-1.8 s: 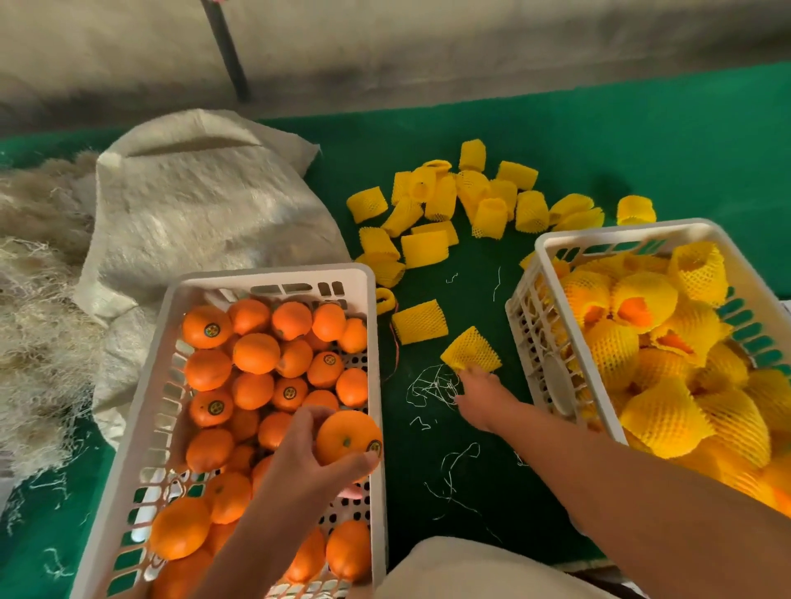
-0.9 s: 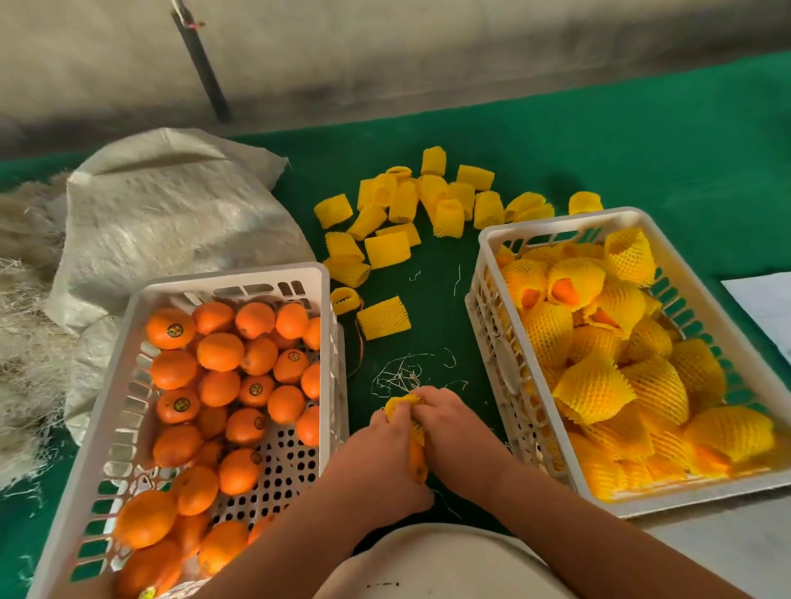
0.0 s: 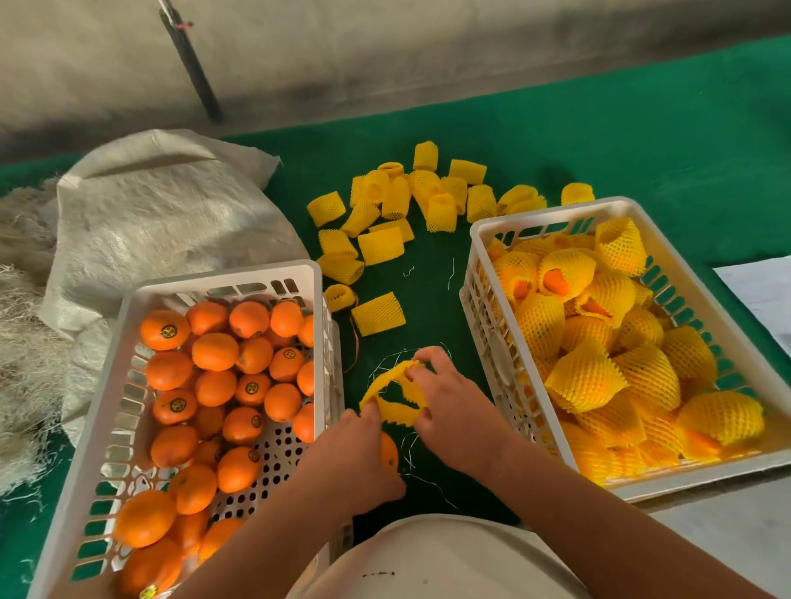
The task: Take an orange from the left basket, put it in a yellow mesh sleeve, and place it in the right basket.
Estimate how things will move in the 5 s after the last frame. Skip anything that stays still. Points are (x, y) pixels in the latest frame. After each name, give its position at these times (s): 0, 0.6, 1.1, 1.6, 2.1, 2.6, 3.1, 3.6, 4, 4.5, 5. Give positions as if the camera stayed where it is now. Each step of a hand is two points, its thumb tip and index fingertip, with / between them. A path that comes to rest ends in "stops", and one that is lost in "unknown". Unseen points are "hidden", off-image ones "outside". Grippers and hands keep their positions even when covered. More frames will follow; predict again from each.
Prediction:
orange with sticker: (383, 453) (375, 412) (377, 396) (347, 388) (378, 388) (402, 387) (405, 389) (611, 314) (698, 339) (689, 344) (689, 344)
yellow mesh sleeve: (395, 393) (399, 391) (394, 390) (358, 380) (383, 388) (402, 387) (405, 389) (611, 314) (698, 336) (689, 344) (689, 344)
left hand: (405, 484)/(379, 412) (398, 391)/(380, 392) (395, 407)/(369, 382) (369, 406)/(324, 376) (391, 423)/(341, 363) (368, 412)/(357, 392) (381, 359)/(400, 360) (376, 463)/(362, 435) (366, 456)/(367, 438) (365, 456)/(365, 437) (292, 431)/(290, 416)
right hand: (416, 410)/(405, 379) (397, 422)/(391, 379) (389, 433)/(389, 372) (371, 448)/(351, 390) (353, 403)/(398, 334) (383, 397)/(420, 331) (417, 388)/(420, 345) (600, 307)/(635, 285) (667, 351)/(726, 314) (700, 363)/(746, 333) (578, 348)/(578, 326)

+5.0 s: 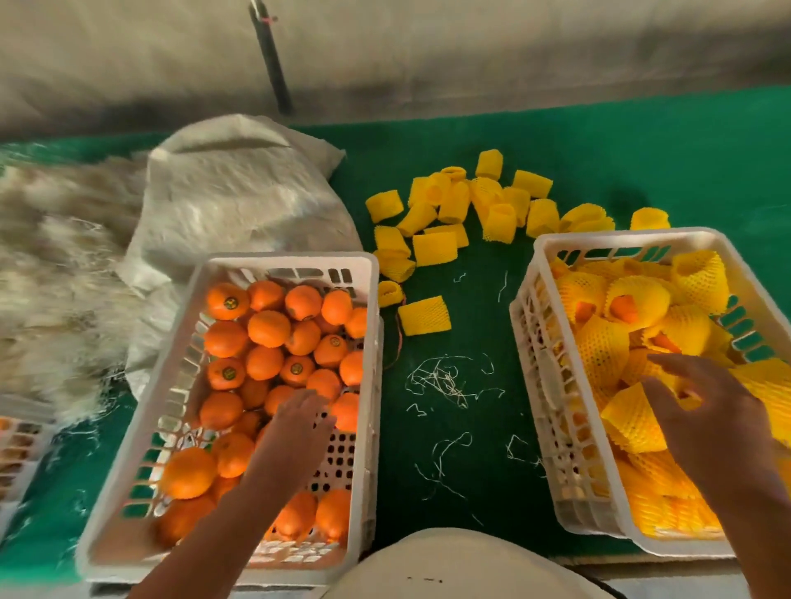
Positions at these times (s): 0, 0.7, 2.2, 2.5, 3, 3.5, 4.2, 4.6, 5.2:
orange: (294, 515) hidden (330, 336) (423, 364) (456, 426) (439, 439) (438, 381) (428, 366) (444, 362)
yellow mesh sleeve: (389, 294) (389, 294) (412, 309) (430, 338) (457, 386) (454, 399) (447, 369) (439, 350) (443, 359)
left hand: (332, 417)/(330, 402) (340, 539)/(339, 496) (356, 328)/(344, 316) (465, 384)/(461, 328) (477, 443)/(459, 399) (479, 423)/(439, 409) (468, 398)/(432, 362) (457, 372)/(411, 339) (465, 397)/(416, 339)
right hand: (645, 383)/(649, 359) (492, 388)/(490, 367) (424, 302)/(418, 303) (447, 348)/(425, 333) (476, 394)/(457, 380) (474, 425)/(460, 415) (444, 408)/(450, 349) (437, 416)/(440, 348) (410, 406)/(478, 299)

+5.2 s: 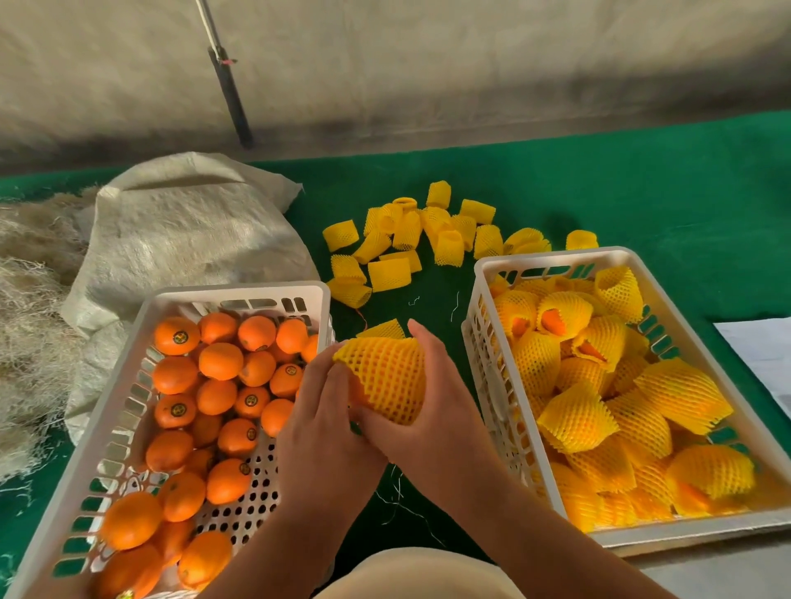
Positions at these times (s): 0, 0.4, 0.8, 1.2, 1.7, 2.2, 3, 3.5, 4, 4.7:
orange: (381, 380) (426, 386) (606, 379) (631, 478) (649, 482) (656, 481) stops
yellow mesh sleeve: (384, 378) (426, 386) (605, 379) (631, 478) (652, 483) stops
orange with sticker: hidden hidden hidden hidden hidden hidden (311, 490) (266, 452) (276, 376) (387, 455)
yellow mesh sleeve: (382, 332) (382, 332) (382, 332) (382, 332) (382, 332) (382, 332) (382, 332) (372, 339) (368, 336) (400, 397)
left hand: (400, 411)/(354, 360) (398, 432)/(393, 381) (332, 496)/(316, 431) (331, 491)/(325, 427) (332, 490)/(321, 418) (290, 456)/(295, 444) (310, 489)/(305, 444) (277, 449)/(265, 437) (301, 366)/(297, 357) (407, 475)/(397, 417)
right hand: (341, 422)/(403, 319) (408, 391)/(453, 331) (593, 381)/(638, 344) (620, 482)/(650, 438) (651, 470)/(683, 431) (458, 441)/(463, 406) (382, 417)/(387, 397) (377, 338)/(404, 327) (381, 333)/(384, 334) (414, 374)/(419, 407)

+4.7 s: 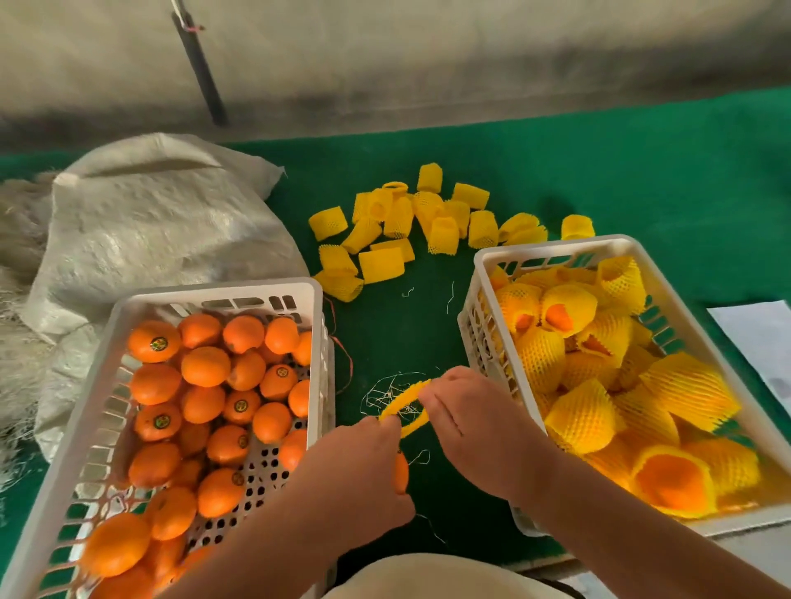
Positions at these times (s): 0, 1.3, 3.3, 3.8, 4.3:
orange with sticker: (394, 472) (392, 429) (600, 265) (575, 259) (576, 262)
yellow mesh sleeve: (407, 409) (408, 412) (600, 263) (575, 257) (576, 262)
left hand: (417, 492)/(403, 428) (424, 444)/(387, 398) unknown
right hand: (422, 386)/(427, 419) (391, 462)/(405, 407) (579, 276)/(623, 251) (550, 259)/(599, 245) (480, 373)/(495, 342)

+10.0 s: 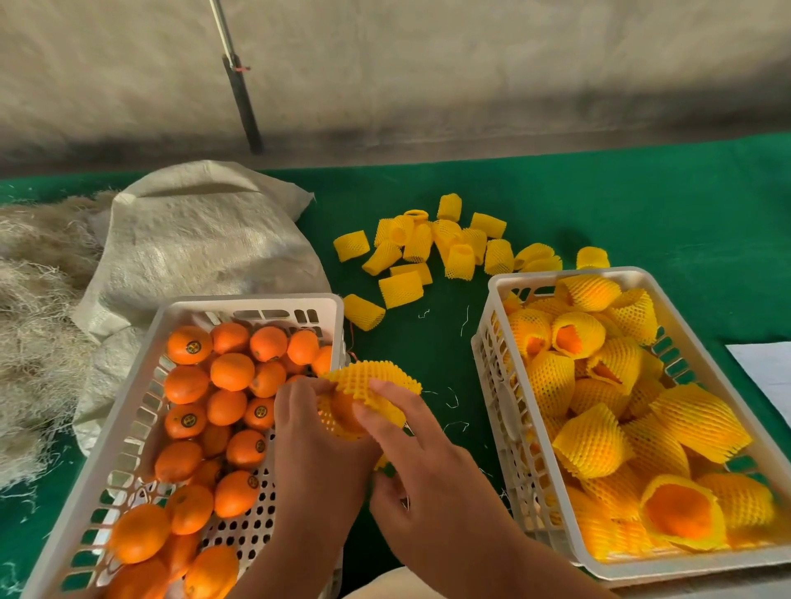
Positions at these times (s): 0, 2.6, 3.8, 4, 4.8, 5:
orange: (361, 405) (591, 385) stops
yellow mesh sleeve: (371, 393) (595, 382) stops
orange: hidden (305, 445) (297, 348) (295, 324) (426, 435) (419, 433)
yellow mesh sleeve: (363, 311) (363, 311) (366, 304) (378, 329) (440, 407) (429, 402)
left hand: (387, 419)/(338, 387) (328, 462)/(305, 430) unknown
right hand: (369, 471)/(354, 402) (396, 434)/(402, 405) (378, 298)/(378, 300) (395, 327)/(390, 328) (436, 392)/(444, 411) (421, 416)/(419, 408)

